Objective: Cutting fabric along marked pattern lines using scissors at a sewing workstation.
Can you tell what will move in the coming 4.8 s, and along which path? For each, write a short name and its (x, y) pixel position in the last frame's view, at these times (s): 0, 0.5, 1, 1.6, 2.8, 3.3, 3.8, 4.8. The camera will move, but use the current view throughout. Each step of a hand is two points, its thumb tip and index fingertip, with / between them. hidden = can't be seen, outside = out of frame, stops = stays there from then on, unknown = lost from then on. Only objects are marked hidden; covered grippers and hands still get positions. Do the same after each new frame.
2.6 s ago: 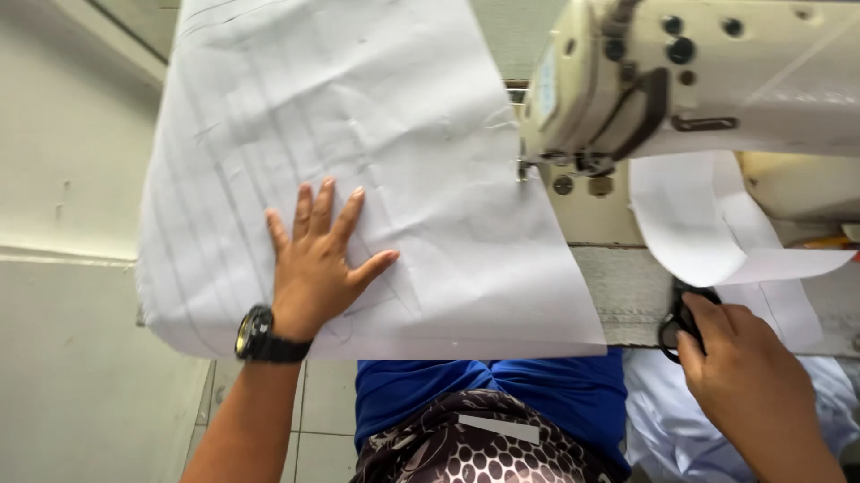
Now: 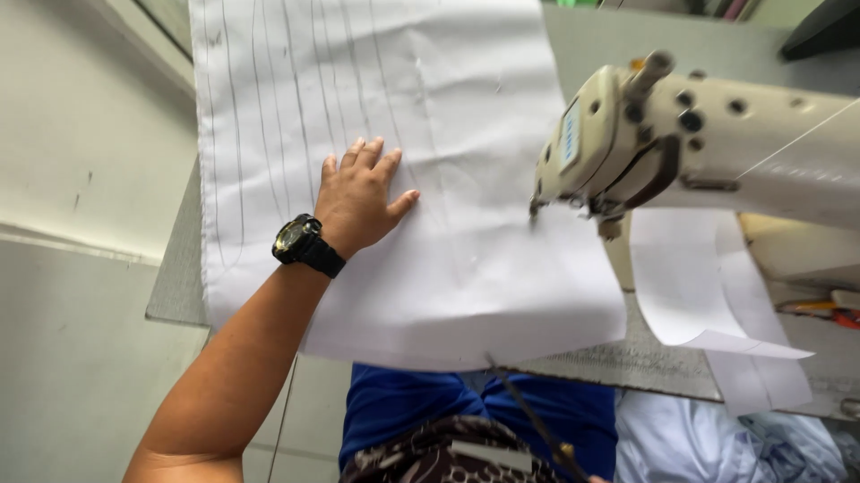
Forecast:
black tailor's scissors: hidden hidden outside (551, 438) hidden (520, 373) (523, 432) (506, 415)
white fabric with drawn pattern lines: (390, 174) (394, 210) (406, 238) (405, 241) (409, 244) (412, 243) (412, 251) (411, 261)
left hand: (412, 196)/(396, 154) (464, 398)/(467, 310) (459, 387)/(463, 323) (458, 387)/(461, 323) (459, 387)/(468, 329) (453, 392)/(468, 340) (448, 377)/(444, 324) (419, 276)/(408, 229)

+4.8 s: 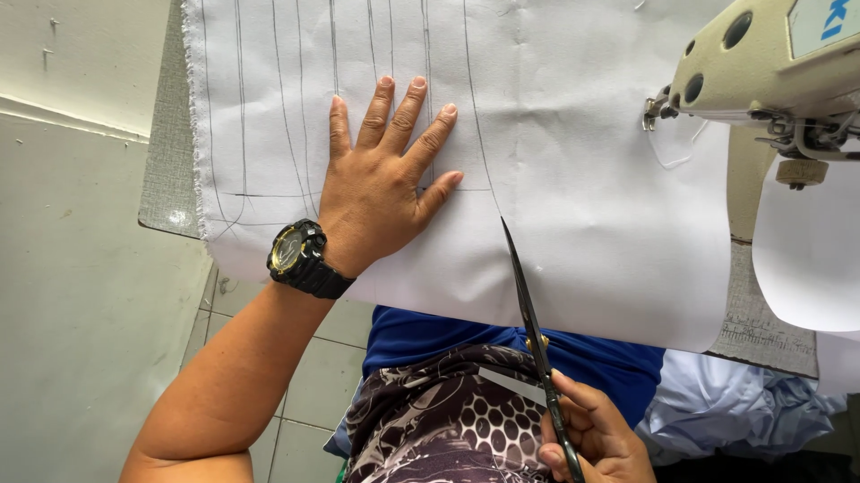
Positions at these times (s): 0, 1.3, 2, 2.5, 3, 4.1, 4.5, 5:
black tailor's scissors: (535, 341) (532, 321) (529, 319) (527, 307) (526, 294) (522, 296) (522, 297) (523, 283)
white fabric with drawn pattern lines: (450, 154) (451, 161) (450, 166) (455, 166) (465, 139) (465, 152) (463, 153) (471, 161)
left hand: (459, 176)/(449, 109) (467, 210)/(459, 145) (466, 217)/(457, 152) (471, 225)/(462, 163) (478, 241)/(471, 178) (447, 168)/(436, 108) (447, 172)/(436, 112) (454, 190)/(443, 132)
right hand: (542, 448)/(552, 375) (538, 424)/(544, 353) (536, 422)/(543, 352) (533, 411)/(540, 340) (527, 396)/(539, 328) (521, 399)/(533, 329) (523, 398)/(534, 329) (524, 386)/(535, 319)

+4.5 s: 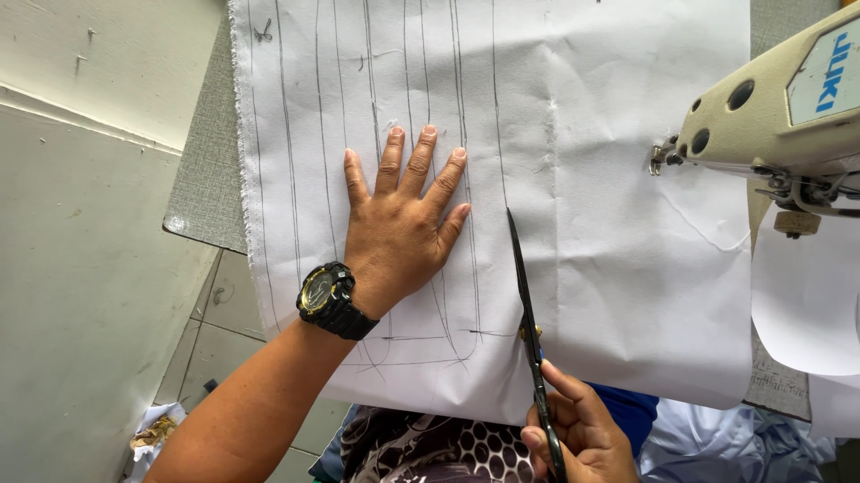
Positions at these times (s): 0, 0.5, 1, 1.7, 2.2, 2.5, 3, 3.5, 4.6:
black tailor's scissors: (529, 333) (531, 319) (528, 306) (523, 287) (527, 291) (527, 288) (528, 295) (526, 286) (525, 274)
white fabric with drawn pattern lines: (484, 195) (492, 202) (490, 208) (492, 216) (496, 216) (491, 232) (488, 239) (490, 245) (488, 249)
left hand: (468, 210)/(460, 154) (473, 228)/(465, 173) (475, 242)/(467, 187) (479, 257)/(468, 201) (466, 181)/(454, 137) (469, 182)/(463, 127) (468, 196)/(463, 143) (470, 212)/(462, 155) (470, 208)/(467, 172)
right hand: (528, 435)/(540, 365) (530, 423)/(542, 355) (525, 405)/(538, 338) (516, 383)/(530, 321) (526, 386)/(538, 324) (524, 385)/(532, 321) (528, 393)/(540, 328) (523, 385)/(534, 320) (523, 371)/(531, 305)

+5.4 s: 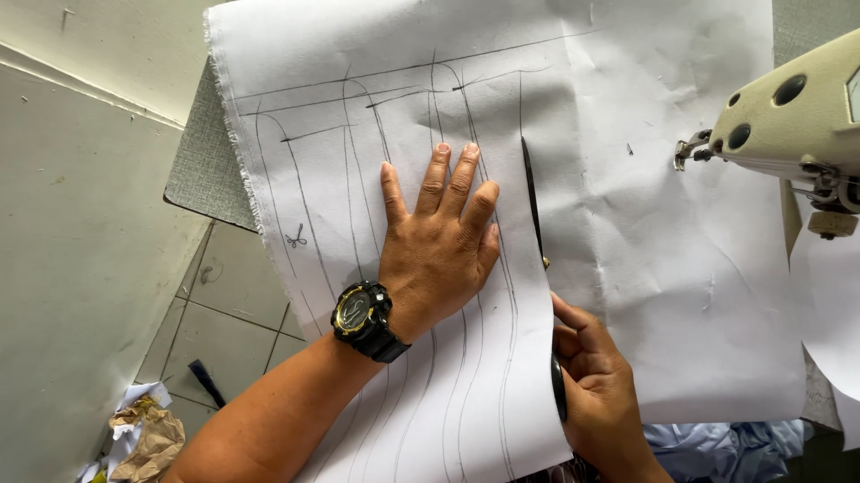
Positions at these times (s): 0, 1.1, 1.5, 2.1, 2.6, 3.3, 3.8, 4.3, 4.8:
black tailor's scissors: (542, 263) (538, 243) (535, 218) (539, 185) (541, 138) (538, 77) outside (633, 243) (627, 197)
white fabric with drawn pattern lines: (504, 255) (496, 262) (500, 267) (498, 262) (505, 254) (500, 248) (310, 201) (300, 187) (306, 141)
left hand: (494, 225)/(491, 188) (499, 253)/(496, 214) (500, 258)/(496, 221) (504, 258)/(501, 218) (510, 261)/(506, 220) (502, 271)/(498, 225) (392, 181)/(377, 113) (384, 155)/(358, 80) (372, 121)/(348, 55)
right hand: (536, 363)/(539, 299) (523, 333)/(534, 274) (523, 308)/(536, 252) (529, 271)/(541, 215) (532, 216)/(545, 168) (535, 145)/(540, 106) (498, 94)/(524, 11) (607, 328)/(646, 277) (635, 273)/(667, 227)

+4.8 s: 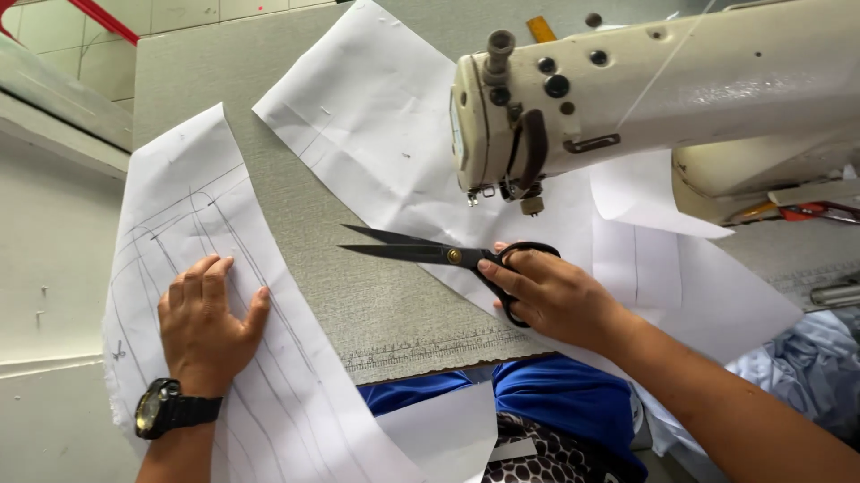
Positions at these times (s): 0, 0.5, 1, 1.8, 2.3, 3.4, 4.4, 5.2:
black tailor's scissors: (454, 255) (443, 278) (461, 293) (481, 394) (465, 388) (417, 376) (418, 374) (405, 361)
white fabric with drawn pattern lines: (215, 329) (177, 300) (173, 295) (225, 319) (229, 309) (226, 325) (225, 320) (247, 343)
left hand: (261, 290)/(225, 257) (235, 283)/(226, 242) (214, 301)/(203, 287) (285, 297)/(224, 281) (290, 290)/(234, 266) (294, 296)/(234, 277) (293, 296)/(234, 275) (312, 318)/(267, 294)
right hand: (504, 302)/(481, 265) (484, 327)/(470, 292) (501, 367)/(486, 315) (541, 480)/(514, 415) (518, 473)/(498, 408) (457, 451)/(442, 395) (456, 452)/(444, 395) (438, 440)/(429, 383)

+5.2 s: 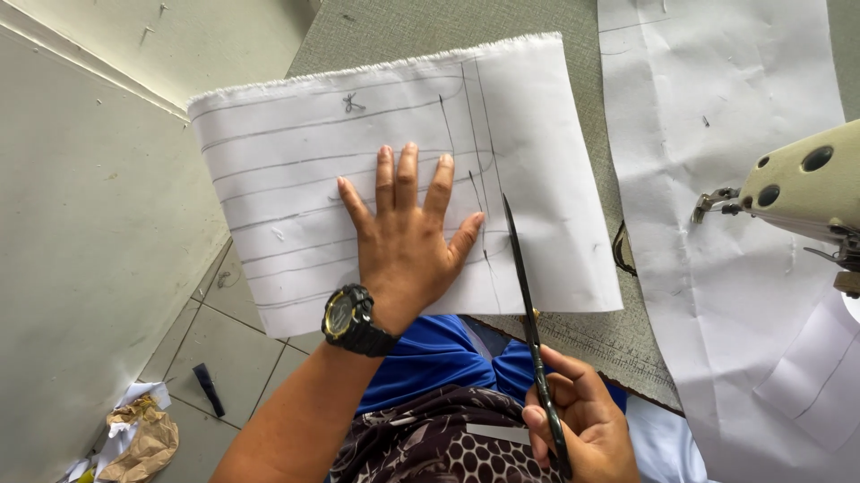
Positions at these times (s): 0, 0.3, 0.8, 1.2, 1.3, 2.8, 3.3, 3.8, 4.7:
black tailor's scissors: (529, 315) (531, 315) (532, 342) (539, 325) (538, 326) (533, 293) (535, 275) (538, 263) (555, 173)
white fabric with drawn pattern lines: (396, 195) (400, 201) (400, 222) (420, 253) (420, 253) (434, 277) (437, 278) (441, 276) (370, 194)
left hand: (480, 216)/(444, 157) (482, 225)/(449, 167) (471, 183)/(452, 129) (492, 214)/(473, 159) (491, 214)/(473, 159) (506, 256)/(491, 197) (505, 263)/(494, 205) (508, 264)/(496, 207) (524, 196)/(463, 95)
right hand: (530, 412)/(539, 350) (526, 409)/(539, 350) (533, 442)/(543, 377) (537, 425)/(549, 361) (534, 425)/(547, 361) (519, 383)/(537, 329) (522, 363)/(538, 309) (532, 347)/(541, 299) (528, 278)/(551, 221)

